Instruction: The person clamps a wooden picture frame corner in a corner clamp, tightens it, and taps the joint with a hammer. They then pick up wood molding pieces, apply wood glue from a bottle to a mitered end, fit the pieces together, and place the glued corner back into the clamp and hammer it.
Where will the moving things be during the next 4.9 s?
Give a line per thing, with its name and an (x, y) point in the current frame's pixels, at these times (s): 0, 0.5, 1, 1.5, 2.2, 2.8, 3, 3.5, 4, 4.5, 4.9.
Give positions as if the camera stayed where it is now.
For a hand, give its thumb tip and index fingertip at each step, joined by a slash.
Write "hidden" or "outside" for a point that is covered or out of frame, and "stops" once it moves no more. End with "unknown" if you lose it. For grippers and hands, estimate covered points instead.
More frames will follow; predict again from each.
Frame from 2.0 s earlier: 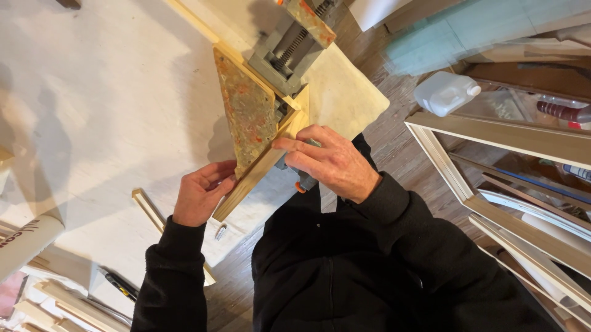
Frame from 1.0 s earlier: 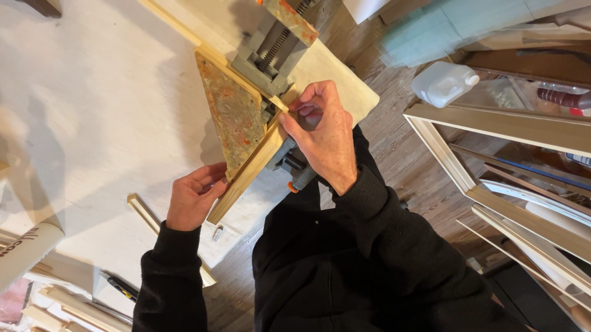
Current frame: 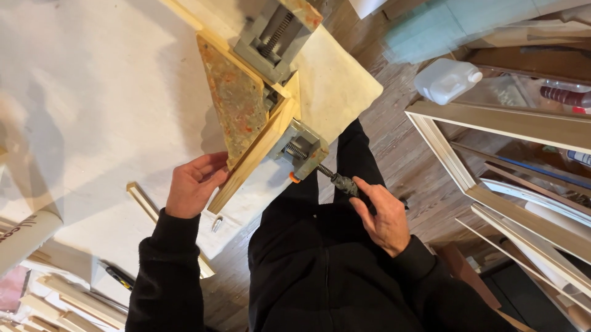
short wooden molding piece: (252, 158) (258, 157) (258, 150) (259, 149) (261, 136) stops
black clamp screw handle: (349, 187) (352, 190) (347, 178) (348, 175) (334, 177) (361, 150) (366, 145) (373, 160) stops
gray strip of brad nails: (217, 223) (217, 223) (217, 223) (217, 223) (217, 223) (217, 223) (217, 223) (217, 223) (223, 257) (267, 329) (286, 325)
left hand: (226, 172)/(228, 155) (230, 170)/(233, 153) (228, 165)/(231, 147) (231, 160)/(233, 145) (317, 191)/(311, 185) (368, 130)/(378, 147) (370, 129)/(376, 138) (337, 150)/(321, 156) (240, 225)/(232, 225) (287, 301)/(285, 290) (298, 303)/(301, 289)
right hand: (353, 200)/(356, 180) (364, 182)/(345, 201) (339, 181)/(348, 170) (338, 176)/(348, 179) (350, 73)/(363, 67) outside outside outside (301, 198)/(277, 197) (285, 297)/(269, 302) (303, 297)/(291, 300)

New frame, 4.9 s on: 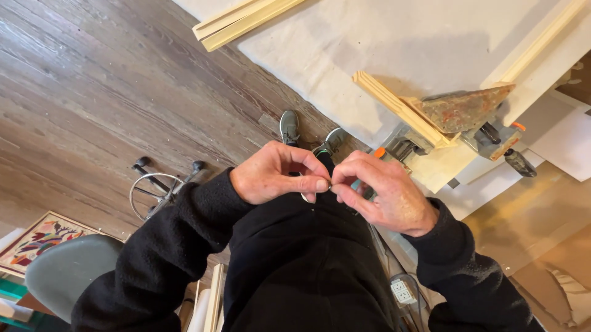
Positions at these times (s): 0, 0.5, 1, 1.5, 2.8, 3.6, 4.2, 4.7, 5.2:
gray strip of brad nails: (325, 185) (313, 191) (316, 186) (315, 189) hidden (297, 33) stops
small brad nail: hidden hidden hidden hidden (359, 187) (432, 157) (469, 142) hidden hidden
left hand: (319, 186)/(326, 183) (307, 185)/(316, 182) (309, 182)/(317, 178) (306, 183)/(315, 176) (324, 177)/(332, 175) (380, 110)/(387, 103) (459, 146)/(467, 141) (463, 147)/(472, 142) (472, 144)/(477, 143)
right hand: (336, 192)/(338, 181) (339, 191)/(341, 188) (324, 186)/(326, 175) (352, 182)/(352, 181) (358, 194)/(360, 190) (475, 157)/(479, 150) (472, 149)/(476, 142) (522, 130)/(523, 130) outside

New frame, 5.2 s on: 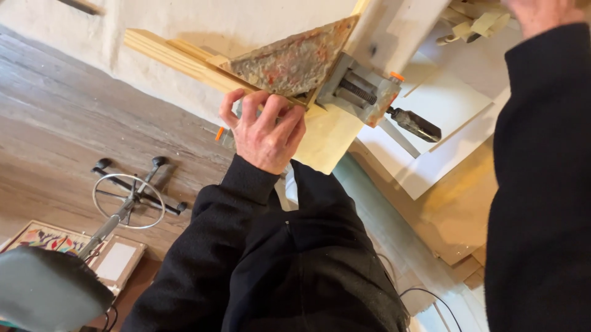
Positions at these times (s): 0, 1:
right hand: outside (354, 216)/(367, 185)

